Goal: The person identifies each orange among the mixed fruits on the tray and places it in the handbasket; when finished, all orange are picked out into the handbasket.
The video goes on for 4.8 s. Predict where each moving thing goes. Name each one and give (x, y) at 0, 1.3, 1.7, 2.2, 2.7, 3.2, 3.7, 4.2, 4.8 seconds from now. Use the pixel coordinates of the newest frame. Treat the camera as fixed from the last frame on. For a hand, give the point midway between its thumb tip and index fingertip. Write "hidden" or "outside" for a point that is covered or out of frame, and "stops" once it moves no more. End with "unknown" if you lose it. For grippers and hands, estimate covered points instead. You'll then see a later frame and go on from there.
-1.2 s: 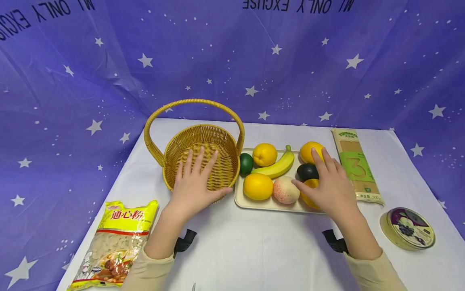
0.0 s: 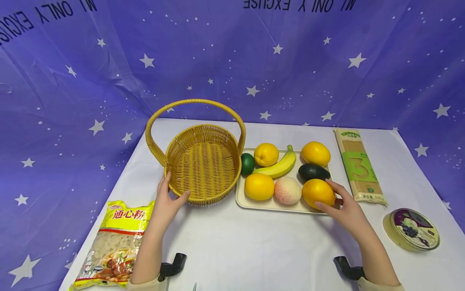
orange: (318, 194) (307, 179) (279, 167) (227, 168) (197, 177) (188, 180) stops
right hand: (322, 191) (312, 178) (281, 166) (227, 165) (193, 175) (185, 178) (186, 179) (189, 174) (220, 160)

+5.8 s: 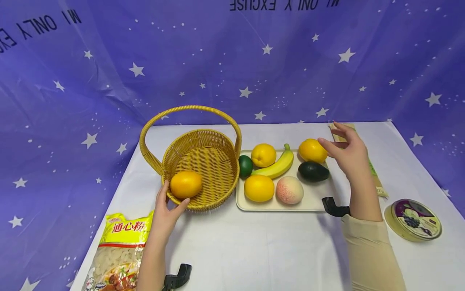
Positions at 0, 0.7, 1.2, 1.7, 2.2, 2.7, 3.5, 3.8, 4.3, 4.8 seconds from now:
orange: (313, 151) (313, 151) (312, 152) (311, 152) (314, 148) (313, 141) (274, 145) (253, 155) (224, 169) (210, 178)
right hand: (328, 129) (326, 142) (318, 145) (315, 146) (318, 144) (317, 135) (278, 140) (254, 150) (223, 165) (207, 175)

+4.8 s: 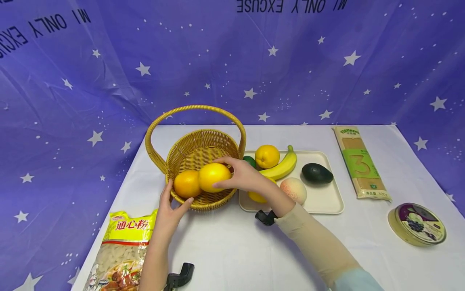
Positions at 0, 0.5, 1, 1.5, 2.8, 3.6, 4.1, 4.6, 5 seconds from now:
orange: (214, 178) (212, 186) (208, 190) stops
right hand: (211, 174) (206, 184) (205, 189) (205, 189) (263, 139) (266, 148) (263, 149) (263, 148) (262, 142)

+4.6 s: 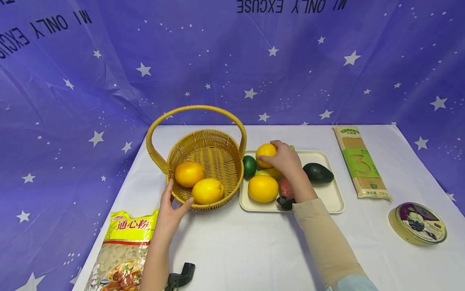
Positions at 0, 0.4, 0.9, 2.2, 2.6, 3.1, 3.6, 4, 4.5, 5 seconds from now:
orange: (267, 155) (265, 149) (260, 146) (215, 160) (210, 152) (210, 154) (210, 156) (208, 155) (191, 157) (191, 157)
right hand: (264, 148) (263, 142) (257, 140) (212, 154) (207, 146) (208, 147) (208, 148) (207, 149) (206, 145) (216, 140)

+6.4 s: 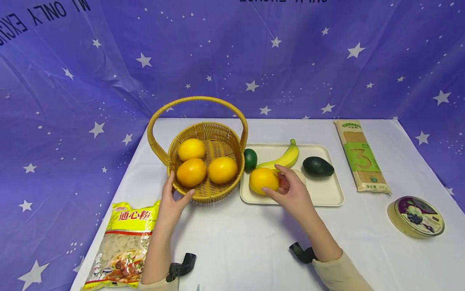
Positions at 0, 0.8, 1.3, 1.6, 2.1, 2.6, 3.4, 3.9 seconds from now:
orange: (264, 181) (255, 180) (253, 178) (253, 179) (251, 168) (222, 152) (215, 148) (214, 152)
right hand: (268, 178) (252, 180) (251, 178) (252, 178) (248, 166) (219, 150) (212, 146) (211, 150)

